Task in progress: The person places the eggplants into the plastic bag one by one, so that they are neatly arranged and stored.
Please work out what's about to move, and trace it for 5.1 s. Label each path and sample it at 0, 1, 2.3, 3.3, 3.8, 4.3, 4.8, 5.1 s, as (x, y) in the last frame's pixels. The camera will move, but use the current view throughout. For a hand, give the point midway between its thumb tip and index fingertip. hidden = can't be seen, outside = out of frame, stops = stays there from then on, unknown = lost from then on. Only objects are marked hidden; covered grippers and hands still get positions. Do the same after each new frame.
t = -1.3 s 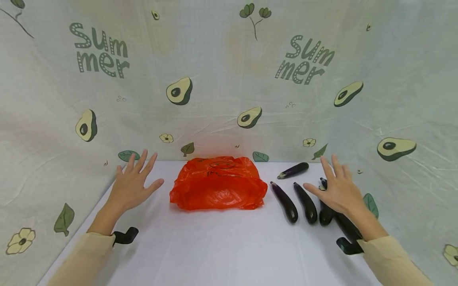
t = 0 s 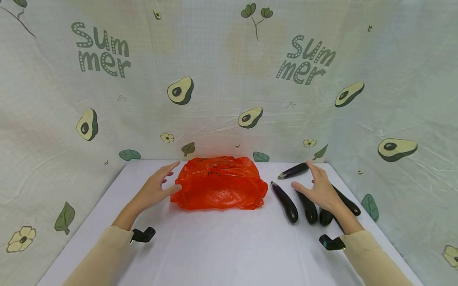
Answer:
left hand: (179, 176) (185, 183) stops
right hand: (304, 173) (292, 186) (287, 198) (285, 203) (285, 203) (286, 204) (287, 203) (290, 200)

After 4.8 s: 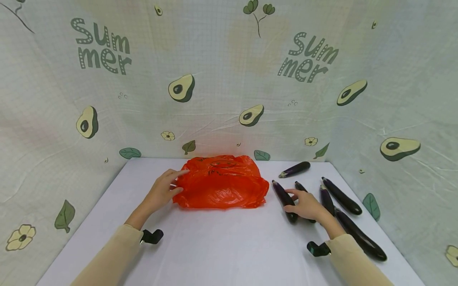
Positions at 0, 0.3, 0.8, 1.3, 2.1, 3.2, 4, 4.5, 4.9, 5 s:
dark purple eggplant: (286, 201) (289, 197) (292, 190) (291, 187) (281, 188) (263, 195) (255, 196) (251, 191) stops
right hand: (288, 202) (291, 199) (295, 193) (294, 189) (283, 190) (263, 197) (256, 198) (253, 193) (251, 190) (251, 190)

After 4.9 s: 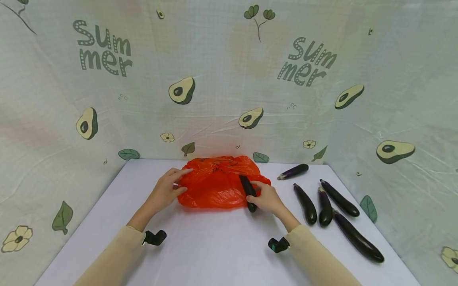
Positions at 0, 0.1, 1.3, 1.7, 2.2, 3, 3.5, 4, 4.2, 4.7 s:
dark purple eggplant: (249, 191) (249, 191) (246, 189) (245, 185) (245, 183) (247, 181) stops
right hand: (250, 192) (250, 192) (248, 194) (247, 190) (247, 189) (248, 186) (250, 186) (268, 186) (281, 185) (306, 195)

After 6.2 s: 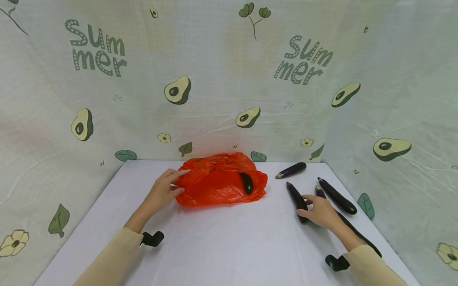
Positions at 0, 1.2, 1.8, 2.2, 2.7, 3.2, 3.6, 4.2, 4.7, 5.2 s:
dark purple eggplant: (299, 202) (298, 201) (292, 195) (286, 192) (278, 191) (269, 191) (262, 194) (252, 191) (244, 188) (241, 187)
right hand: (304, 207) (303, 206) (298, 201) (291, 198) (283, 197) (274, 197) (267, 199) (255, 196) (248, 191) (244, 191)

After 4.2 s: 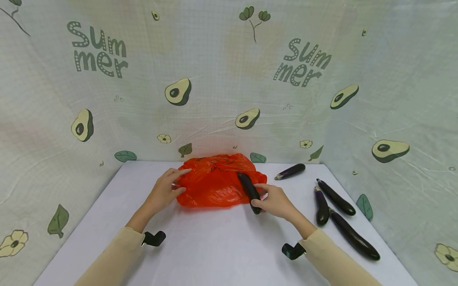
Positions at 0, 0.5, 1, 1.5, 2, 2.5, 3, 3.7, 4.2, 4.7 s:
dark purple eggplant: (251, 191) (244, 188) (241, 187) (239, 188) (239, 188) (239, 185) stops
right hand: (255, 196) (248, 192) (244, 192) (242, 193) (242, 196) (242, 192) (242, 189) (243, 188) (254, 189) (290, 189)

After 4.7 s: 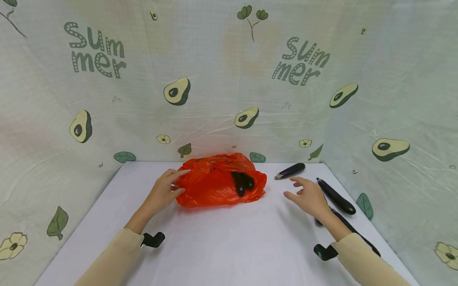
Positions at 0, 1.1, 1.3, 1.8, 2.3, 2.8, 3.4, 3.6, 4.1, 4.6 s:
dark purple eggplant: (318, 222) (321, 203) (320, 203) (316, 203) (315, 202) (313, 202) (305, 200) (300, 199) (287, 197) (275, 195)
right hand: (290, 189) (325, 211) (326, 212) (324, 211) (324, 210) (323, 211) (314, 209) (309, 207) (297, 208) (283, 207)

